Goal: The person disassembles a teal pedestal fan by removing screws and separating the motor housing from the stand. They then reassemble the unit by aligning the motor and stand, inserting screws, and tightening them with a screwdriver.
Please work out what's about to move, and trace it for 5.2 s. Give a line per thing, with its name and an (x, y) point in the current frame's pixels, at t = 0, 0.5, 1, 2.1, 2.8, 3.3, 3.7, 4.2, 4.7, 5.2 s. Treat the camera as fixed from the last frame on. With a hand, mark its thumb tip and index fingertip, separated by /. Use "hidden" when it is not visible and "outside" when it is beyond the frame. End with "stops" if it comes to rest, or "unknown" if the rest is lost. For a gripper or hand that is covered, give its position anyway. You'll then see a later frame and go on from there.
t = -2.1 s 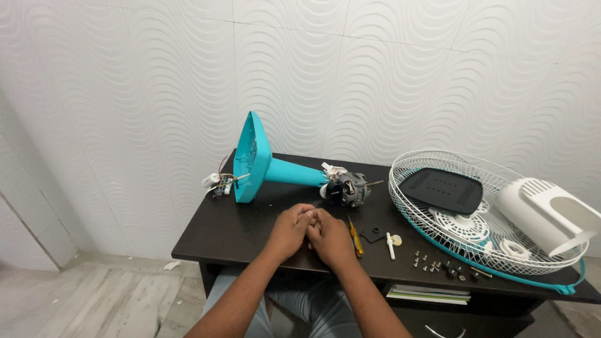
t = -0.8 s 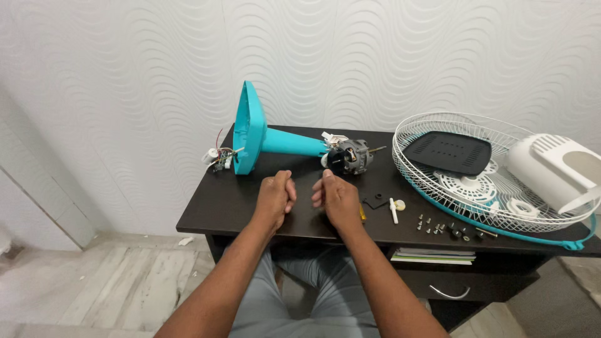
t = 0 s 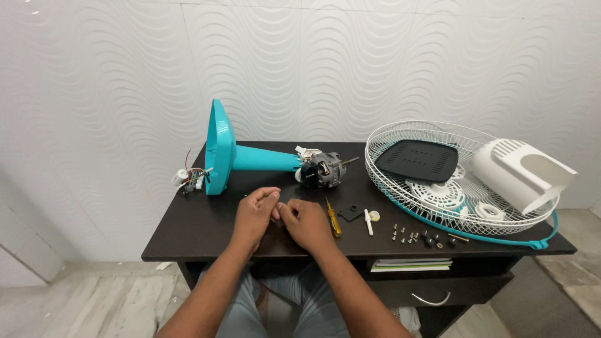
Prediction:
teal fan stand: (235, 156) (235, 156) (235, 156) (190, 177) (163, 178) (157, 180) (156, 176) (159, 167) (149, 179) (145, 183)
grey fan motor with white bracket: (322, 170) (322, 170) (322, 170) (317, 170) (310, 159) (311, 159) (311, 164) (309, 162) (310, 165) (307, 169)
left hand: (277, 196)/(282, 192) (277, 173)/(274, 166) (275, 176)/(274, 147) (247, 201)/(245, 183) (239, 189)/(228, 165) (237, 194)/(229, 166) (228, 194)/(229, 167) (219, 194)/(227, 160) (223, 193)/(224, 160) (218, 197)/(218, 165)
right hand: (280, 205)/(287, 217) (276, 212)/(281, 213) (286, 187)/(291, 189) (305, 184)/(330, 156) (294, 172)/(325, 149) (293, 172)/(325, 146) (295, 179)/(326, 152) (290, 176)/(321, 152) (291, 178)/(323, 152) (284, 185)/(317, 155)

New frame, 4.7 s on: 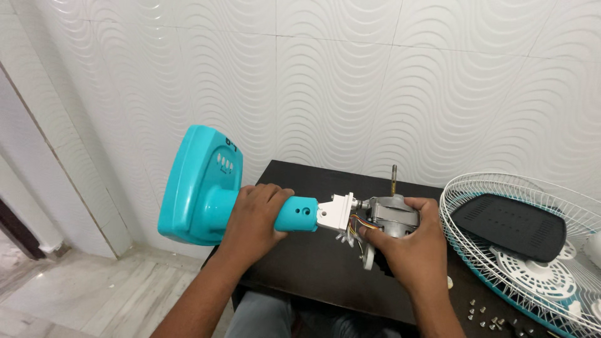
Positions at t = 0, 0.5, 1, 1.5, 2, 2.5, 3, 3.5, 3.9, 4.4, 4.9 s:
teal fan stand: (216, 202) (212, 207) (208, 211) (208, 217) (221, 217) (222, 211) (223, 212) (220, 207) (217, 209) (215, 219) (209, 223)
grey fan motor with white bracket: (389, 218) (386, 224) (388, 226) (394, 227) (382, 234) (368, 244) (368, 243) (368, 242) (369, 244) (365, 243) (361, 242)
left hand: (284, 226)/(292, 192) (278, 230)/(285, 198) (281, 238)/(292, 198) (289, 243)/(295, 197) (298, 254)/(312, 219) (303, 266)/(303, 235) (309, 260)/(308, 230) (309, 259)/(323, 241) (340, 233)/(317, 250) (332, 233)/(322, 251) (330, 233)/(318, 248)
right hand: (364, 229)/(407, 204) (355, 236)/(400, 208) (363, 241)/(405, 205) (366, 241)/(410, 201) (353, 246)/(395, 215) (343, 254)/(381, 231) (344, 251)/(384, 229) (345, 252)/(382, 229) (345, 251)/(383, 228) (344, 251)/(376, 226) (344, 252)/(380, 217)

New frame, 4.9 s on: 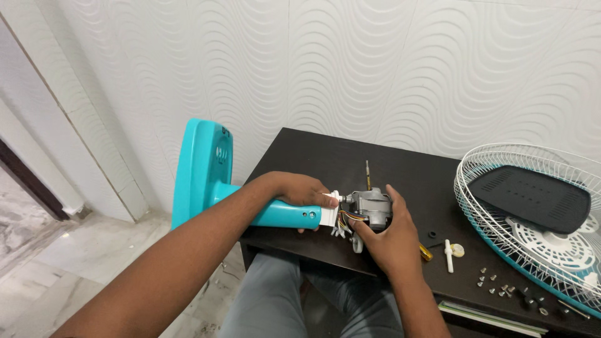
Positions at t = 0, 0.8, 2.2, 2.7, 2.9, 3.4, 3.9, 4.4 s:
yellow screwdriver: (424, 253) (408, 217) (294, 223) (368, 199) (429, 202) (403, 227) (415, 235) (415, 235)
right hand: (352, 221)/(391, 186) (413, 225)/(418, 218) (291, 227)/(292, 212) (374, 202)/(381, 191) (429, 208)/(434, 197) (399, 234)/(406, 229) (377, 220)/(403, 210) (356, 213)/(393, 199)

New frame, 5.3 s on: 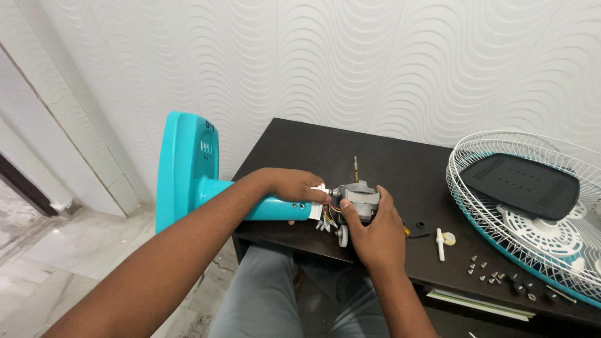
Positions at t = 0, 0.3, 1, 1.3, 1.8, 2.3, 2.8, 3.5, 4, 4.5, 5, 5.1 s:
teal fan stand: (201, 186) (197, 186) (199, 186) (196, 189) (196, 191) (193, 193) (212, 177) (250, 163) stops
grey fan motor with white bracket: (359, 202) (355, 202) (357, 201) (355, 201) (354, 200) (348, 199) (359, 194) (385, 191) stops
left hand: (328, 198)/(317, 204) (329, 202)/(324, 199) (329, 202)/(324, 200) (331, 205)/(325, 196) (333, 200)/(318, 195) (327, 197)/(319, 195) (339, 196)/(328, 182) (362, 195)/(352, 175) (319, 210)/(336, 179) stops
right hand: (344, 201)/(381, 189) (355, 201)/(388, 189) (342, 213)/(376, 189) (342, 212)/(376, 189) (344, 211)/(375, 186) (333, 216)/(367, 181) (330, 218)/(356, 176) (360, 206)/(380, 174) (364, 211)/(384, 176) (365, 210)/(387, 177) stops

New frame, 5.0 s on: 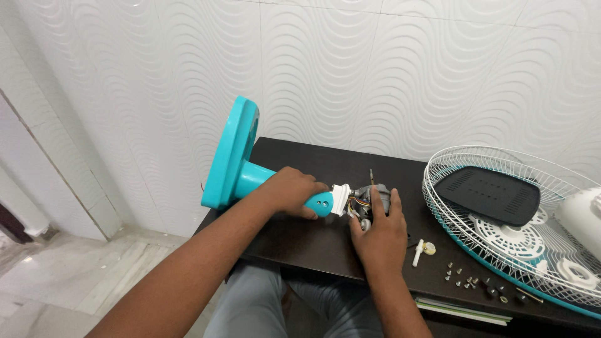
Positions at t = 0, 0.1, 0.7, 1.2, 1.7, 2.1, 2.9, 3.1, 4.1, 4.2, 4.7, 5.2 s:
teal fan stand: (244, 174) (244, 173) (240, 176) (239, 180) (238, 183) (236, 187) stops
grey fan motor with white bracket: (370, 202) (370, 202) (369, 201) (368, 200) (369, 200) (369, 198) (377, 191) (374, 190) stops
left hand: (313, 220)/(326, 189) (313, 221)/(326, 190) (313, 222)/(325, 191) (313, 222)/(322, 191) (313, 225)/(320, 196) (314, 225)/(320, 197) (310, 228)/(321, 201) (311, 228)/(322, 201) (311, 228)/(321, 204) (312, 228)/(322, 203) (311, 227)/(322, 201) (314, 226)/(320, 197)
right hand: (353, 220)/(375, 189) (353, 220)/(375, 189) (352, 220)/(378, 190) (352, 221)/(378, 190) (351, 222)/(376, 193) (350, 227)/(375, 196) (329, 226)/(322, 187) (332, 225)/(324, 194) (331, 226)/(322, 193) (331, 226)/(322, 193) (355, 212)/(363, 180) (415, 243)/(422, 239)

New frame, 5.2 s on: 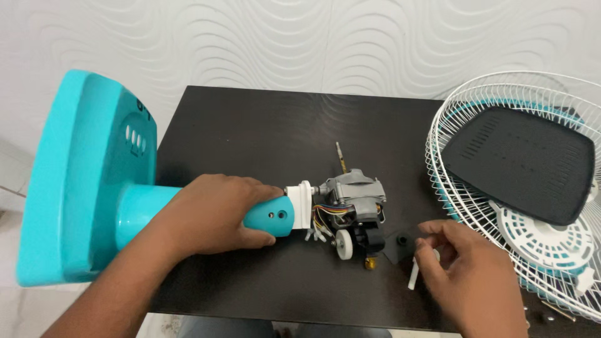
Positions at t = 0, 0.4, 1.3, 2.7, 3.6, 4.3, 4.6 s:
teal fan stand: (124, 207) (127, 206) (135, 203) (139, 204) (133, 208) stops
yellow screwdriver: (370, 262) (370, 262) (346, 209) (255, 219) (335, 199) (388, 233) (388, 233)
left hand: (272, 243)/(281, 190) (274, 243)/(283, 191) (273, 245)/(285, 195) (278, 237)/(281, 209) (273, 247)/(287, 194) (277, 242)/(288, 188) (275, 240)/(285, 186)
right hand: (417, 243)/(426, 233) (363, 285)/(390, 268) (364, 227)/(380, 220) (267, 222)/(238, 176) (344, 206)/(354, 185) (389, 252)/(413, 246) (458, 258)/(466, 250)

